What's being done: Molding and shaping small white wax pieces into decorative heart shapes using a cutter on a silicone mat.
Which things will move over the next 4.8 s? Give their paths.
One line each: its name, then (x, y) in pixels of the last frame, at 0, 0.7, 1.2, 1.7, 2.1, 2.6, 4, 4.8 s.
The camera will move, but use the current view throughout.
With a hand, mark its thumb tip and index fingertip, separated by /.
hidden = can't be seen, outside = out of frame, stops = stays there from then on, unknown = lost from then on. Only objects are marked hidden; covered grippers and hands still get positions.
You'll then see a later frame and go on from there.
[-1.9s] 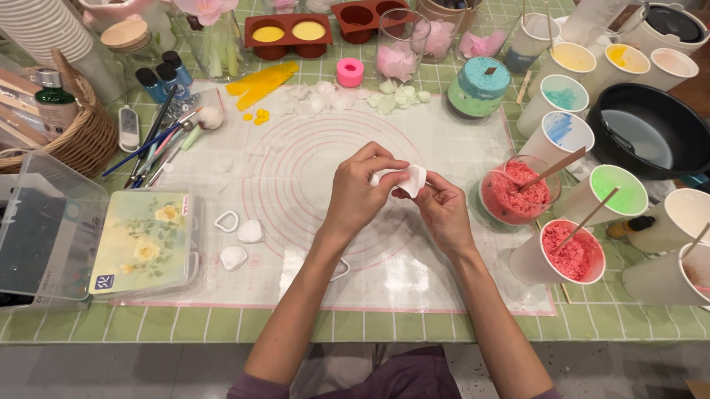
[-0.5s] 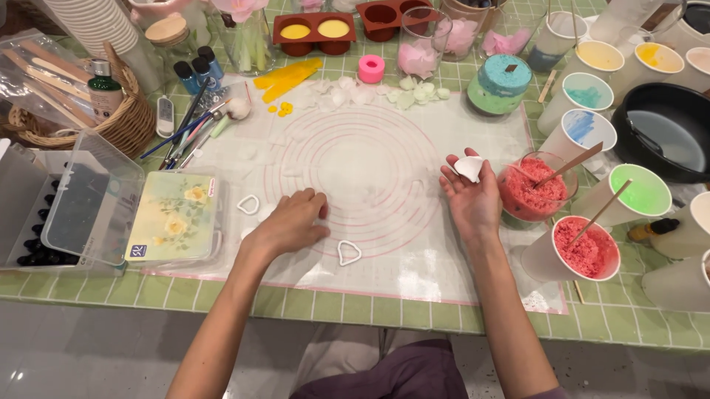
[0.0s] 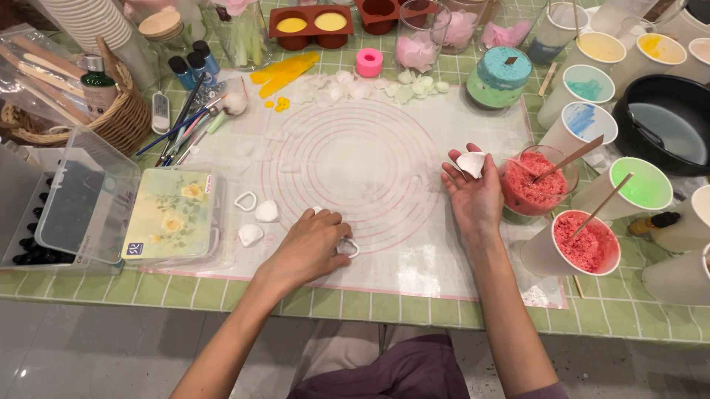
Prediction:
larger white heart-shaped cutter: (348, 248) (395, 165) (398, 166) (400, 167) (398, 171) (399, 168) (390, 160) (350, 248)
left hand: (343, 264)/(345, 239) (388, 173)/(402, 155) (401, 178)/(397, 160) (401, 177)/(400, 158) (401, 178)/(394, 162) (398, 176)/(389, 167) (390, 162)/(395, 153) (373, 188)/(381, 168)
right hand: (491, 157)/(469, 145) (484, 155)/(465, 153) (439, 173)/(426, 159) (421, 182)/(413, 166) (410, 175)/(412, 175) (410, 174)/(413, 176) (395, 178)/(403, 167) (399, 169)/(403, 165)

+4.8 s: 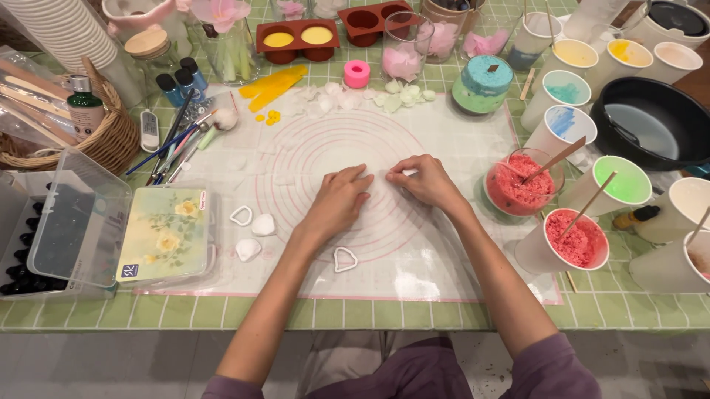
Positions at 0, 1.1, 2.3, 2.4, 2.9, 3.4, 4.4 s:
larger white heart-shaped cutter: (345, 259) (345, 259) (345, 259) (345, 259) (345, 259) (345, 259) (352, 238)
left hand: (365, 197)/(372, 178) (368, 200)/(376, 178) (356, 205)/(387, 191) (358, 204)/(387, 191) (357, 206)/(386, 192) (313, 200)/(318, 186) (349, 250)/(354, 232)

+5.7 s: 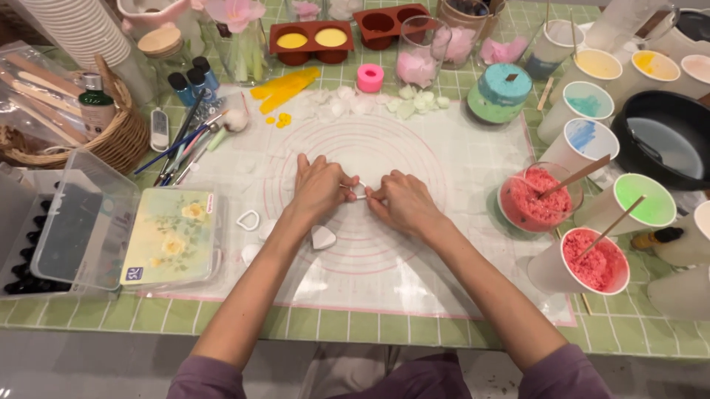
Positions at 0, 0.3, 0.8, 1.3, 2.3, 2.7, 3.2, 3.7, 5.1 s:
larger white heart-shaped cutter: (359, 191) (359, 192) (361, 193) (366, 189) (402, 160) (406, 165) (413, 164) (394, 166) (372, 272)
white petal mold half, concave: hidden hidden hidden hidden (434, 187) (436, 186) (439, 185) (440, 187) (420, 174)
thin translucent white wax petal: hidden hidden hidden hidden (405, 163) (409, 165) (415, 166) (408, 172) (419, 173)
left hand: (354, 200)/(352, 186) (354, 197)/(350, 184) (353, 197)/(353, 184) (355, 195)/(368, 186) (396, 164)/(405, 157) (403, 166)/(411, 165) (412, 172)/(416, 166) (391, 168)/(394, 164) (410, 171)/(413, 169)
right hand: (370, 197)/(375, 201) (369, 198)/(380, 208) (376, 204)/(370, 196) (379, 210)/(379, 194) (408, 178)/(414, 151) (414, 173)/(413, 155) (418, 170)/(417, 156) (420, 176)/(411, 179) (436, 172)/(416, 160)

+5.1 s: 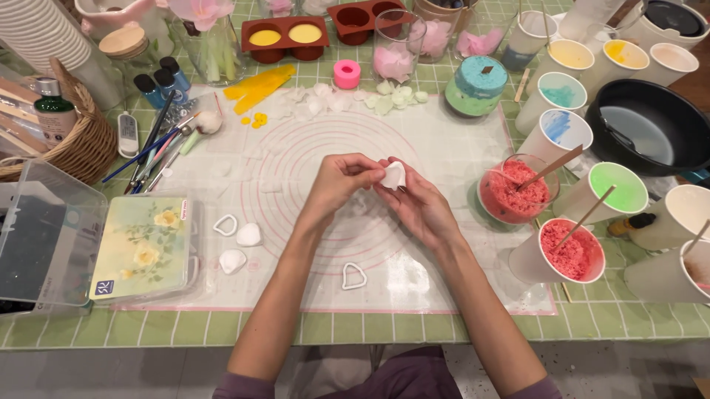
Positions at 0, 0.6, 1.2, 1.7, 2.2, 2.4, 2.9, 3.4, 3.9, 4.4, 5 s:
white petal mold half, convex: (297, 240) (297, 240) (297, 240) (297, 240) (297, 240) (297, 247) (297, 249) (318, 209) (391, 185) (394, 180) (397, 174)
left hand: (383, 173)/(386, 171) (385, 170)/(384, 165) (387, 174)/(384, 170) (382, 174)/(376, 167) (296, 230)/(297, 219) (299, 251)/(295, 230) (298, 245)/(302, 226) (324, 221)/(323, 199) (394, 187)/(389, 174) (399, 182)/(390, 171) (398, 181)/(390, 167)
right hand: (410, 172)/(389, 161) (406, 176)/(399, 160) (399, 177)/(395, 162) (395, 181)/(388, 162) (401, 179)/(391, 162) (406, 175)/(390, 161) (408, 175)/(392, 161) (417, 175)/(394, 159) (413, 175)/(393, 161) (413, 177)/(395, 161) (407, 177)/(395, 157)

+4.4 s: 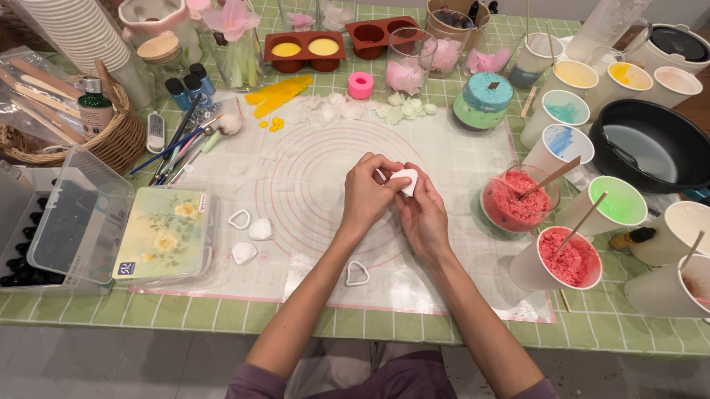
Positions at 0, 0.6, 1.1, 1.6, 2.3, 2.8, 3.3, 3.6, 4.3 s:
white petal mold half, convex: (405, 180) (408, 174) (409, 171) (409, 175) (401, 169) (399, 175) (398, 176) (397, 171) (390, 174)
left hand: (409, 183)/(401, 172) (408, 182)/(401, 168) (411, 184)/(406, 153) (400, 183)/(406, 167) (400, 178)/(405, 158) (399, 181)/(403, 173) (398, 182)/(398, 177) (401, 176)/(399, 166) (393, 175)/(388, 166)
right hand: (423, 179)/(406, 164) (417, 178)/(407, 160) (420, 179)/(414, 160) (419, 178)/(412, 167) (407, 185)/(413, 162) (406, 185)/(411, 177) (406, 185)/(410, 179) (404, 184)/(408, 171) (402, 186)/(399, 168)

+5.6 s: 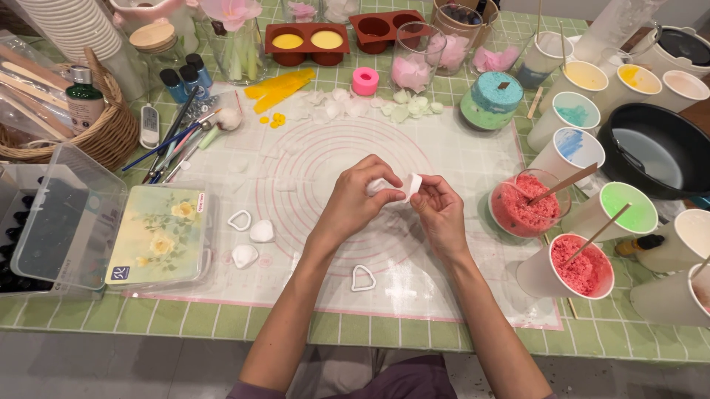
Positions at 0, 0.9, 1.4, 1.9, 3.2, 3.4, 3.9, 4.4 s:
larger white heart-shaped cutter: (363, 278) (363, 278) (363, 278) (365, 287) (375, 185) (375, 186) (374, 185) (372, 180)
white petal mold half, concave: (413, 185) (434, 172) (448, 183) (459, 183) hidden hidden hidden (423, 188)
white petal mold half, convex: (378, 186) hidden hidden (312, 240) stops
left hand: (402, 196)/(396, 184) (320, 141)/(316, 137) (319, 195)/(313, 195) (358, 310)/(379, 284) (370, 192)/(374, 185) (371, 189)/(373, 188) (374, 191)/(376, 189) (371, 191)/(377, 172)
right hand: (413, 195)/(416, 179) (451, 178)/(435, 163) (465, 181)/(448, 166) (474, 179)/(458, 167) (389, 191)/(391, 200) (393, 194)/(391, 200) (388, 192)/(387, 197) (433, 187)/(416, 166)

